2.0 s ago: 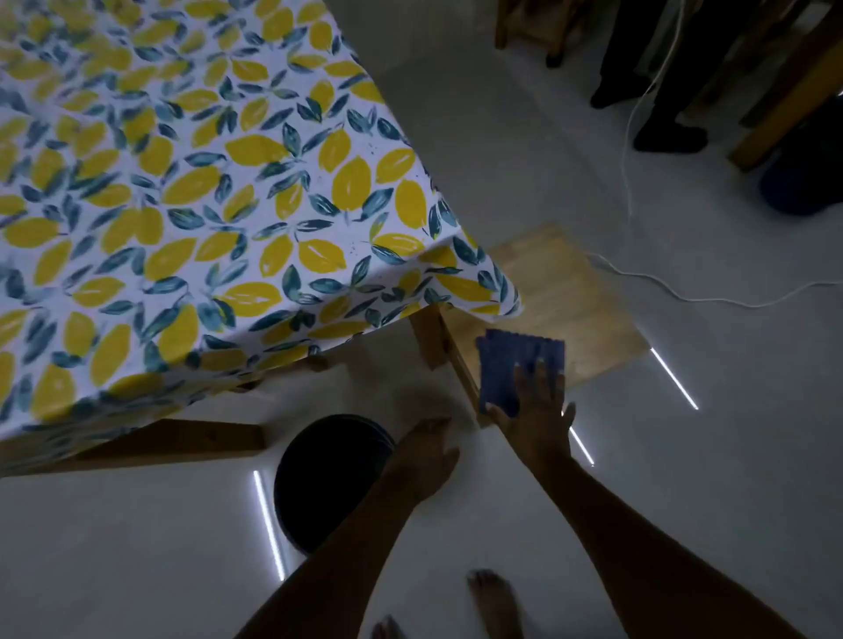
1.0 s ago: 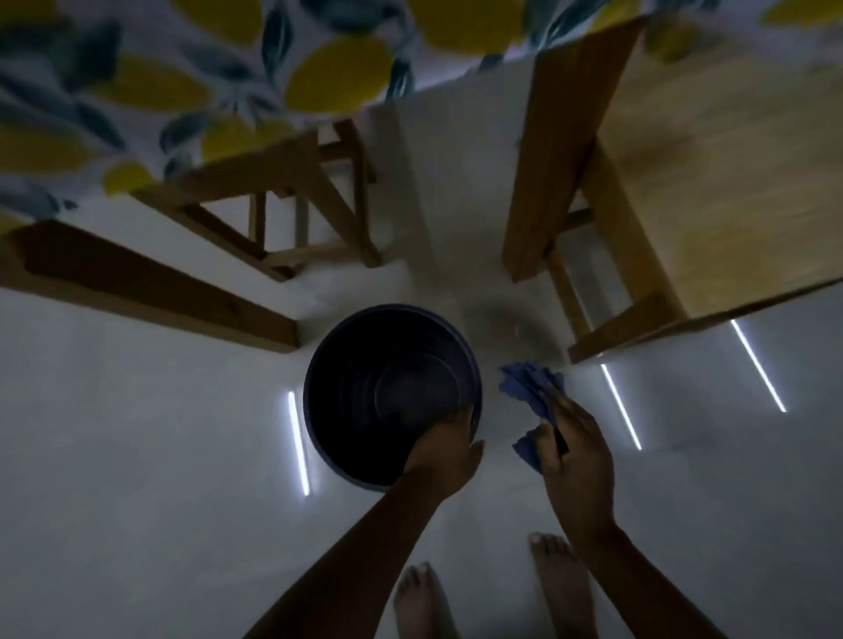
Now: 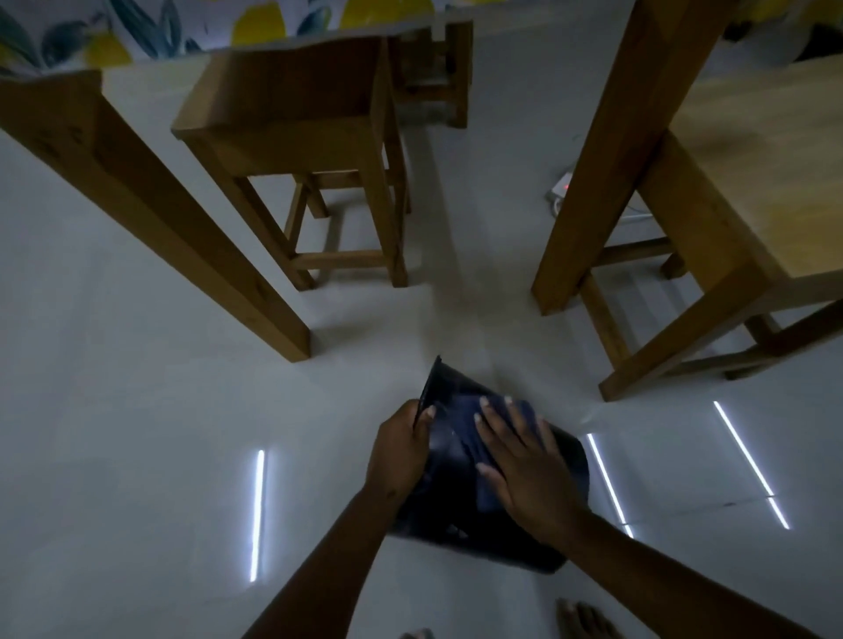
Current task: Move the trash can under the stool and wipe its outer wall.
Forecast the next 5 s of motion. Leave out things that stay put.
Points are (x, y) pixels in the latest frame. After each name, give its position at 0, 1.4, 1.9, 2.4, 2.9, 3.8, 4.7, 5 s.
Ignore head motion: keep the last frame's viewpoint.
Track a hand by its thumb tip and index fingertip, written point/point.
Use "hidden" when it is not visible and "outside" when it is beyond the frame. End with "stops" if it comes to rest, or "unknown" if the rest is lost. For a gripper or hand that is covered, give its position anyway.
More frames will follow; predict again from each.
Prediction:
blue rag: (485, 432) (504, 418) (511, 447) (516, 468) (502, 456) (485, 449) (493, 422) (498, 451)
black plastic trash can: (474, 474) (477, 469) (473, 473) (475, 471) (470, 462) (463, 463) (473, 454) (471, 454)
left hand: (428, 406)/(433, 415) (440, 385)/(434, 402) (448, 379)/(441, 395) (450, 381)/(439, 397) (439, 386)/(432, 390) (435, 386)/(435, 380) (439, 382)/(435, 369) (440, 389)/(434, 385)
right hand: (483, 460)/(483, 417) (500, 417)/(498, 383) (500, 463)/(495, 425) (492, 479)/(492, 436) (476, 462)/(480, 419) (465, 461)/(458, 417) (485, 422)/(485, 385) (465, 475)/(467, 423)

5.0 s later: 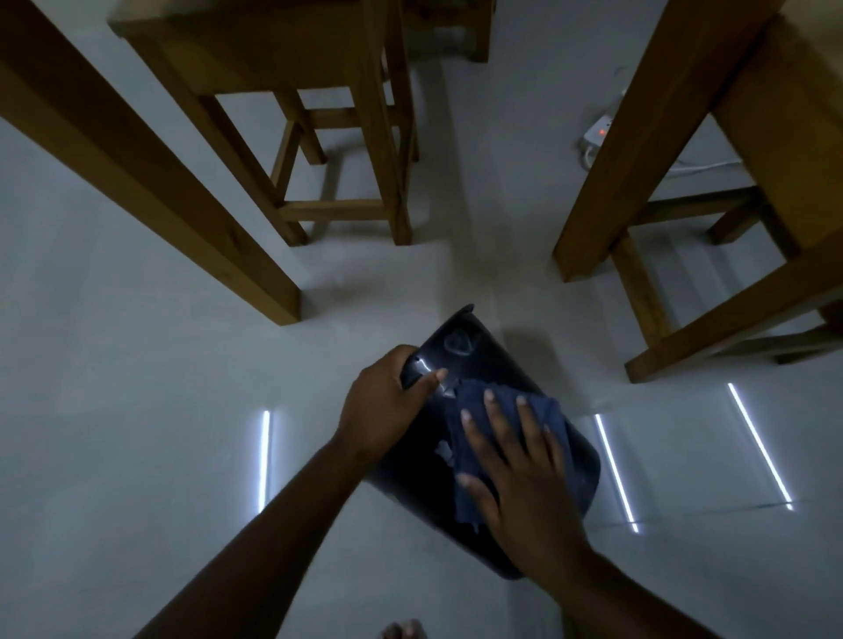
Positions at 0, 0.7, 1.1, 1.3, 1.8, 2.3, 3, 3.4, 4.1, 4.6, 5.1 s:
blue rag: (507, 441) (518, 405) (502, 401) (509, 439) (503, 449) (514, 429) (530, 430) (530, 417) (509, 445) (511, 410) (521, 421)
left hand: (439, 364)/(433, 358) (425, 361)/(429, 367) (435, 356)/(433, 360) (443, 360)/(439, 355) (451, 356)/(446, 361) (453, 355)/(450, 364) (429, 371)/(414, 400) (450, 355)/(431, 381) (445, 370)/(439, 380) (452, 355)/(437, 380) (465, 349)/(444, 379)
right hand: (465, 469)/(471, 406) (517, 407)/(525, 369) (507, 407)/(515, 367) (475, 456)/(479, 400) (471, 482)/(469, 420) (495, 430)/(496, 378) (527, 436)/(537, 387) (530, 422)/(538, 377) (502, 447)/(513, 391) (516, 409)/(522, 362) (521, 432)/(526, 384)

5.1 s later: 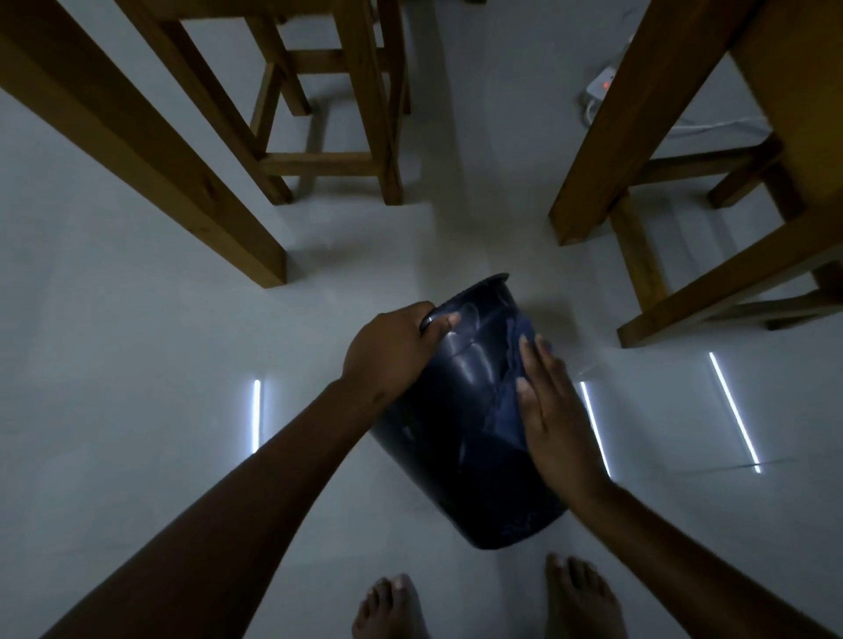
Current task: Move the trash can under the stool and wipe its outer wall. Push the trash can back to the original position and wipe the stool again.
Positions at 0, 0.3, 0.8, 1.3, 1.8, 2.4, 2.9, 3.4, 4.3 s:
blue rag: (512, 382) (515, 376) (517, 360) (528, 372) (536, 348) (521, 357) (527, 370) (551, 372) outside
black plastic trash can: (469, 414) (482, 398) (473, 409) (473, 408) (485, 379) (476, 397) (440, 375) (450, 316) (494, 347)
left hand: (456, 308)/(434, 339) (434, 342)/(430, 344) (455, 308)/(438, 334) (460, 301)/(440, 327) (425, 330)/(415, 354) (442, 304)/(429, 335) (427, 314)/(410, 338) (469, 436)/(465, 429) (747, 278)/(707, 242)
right hand: (512, 392)/(519, 345) (499, 377)/(505, 326) (524, 370)/(522, 327) (536, 358)/(538, 323) (532, 347)/(543, 305) (515, 366)/(520, 323) (535, 379)/(529, 338) (555, 394)/(545, 346) outside

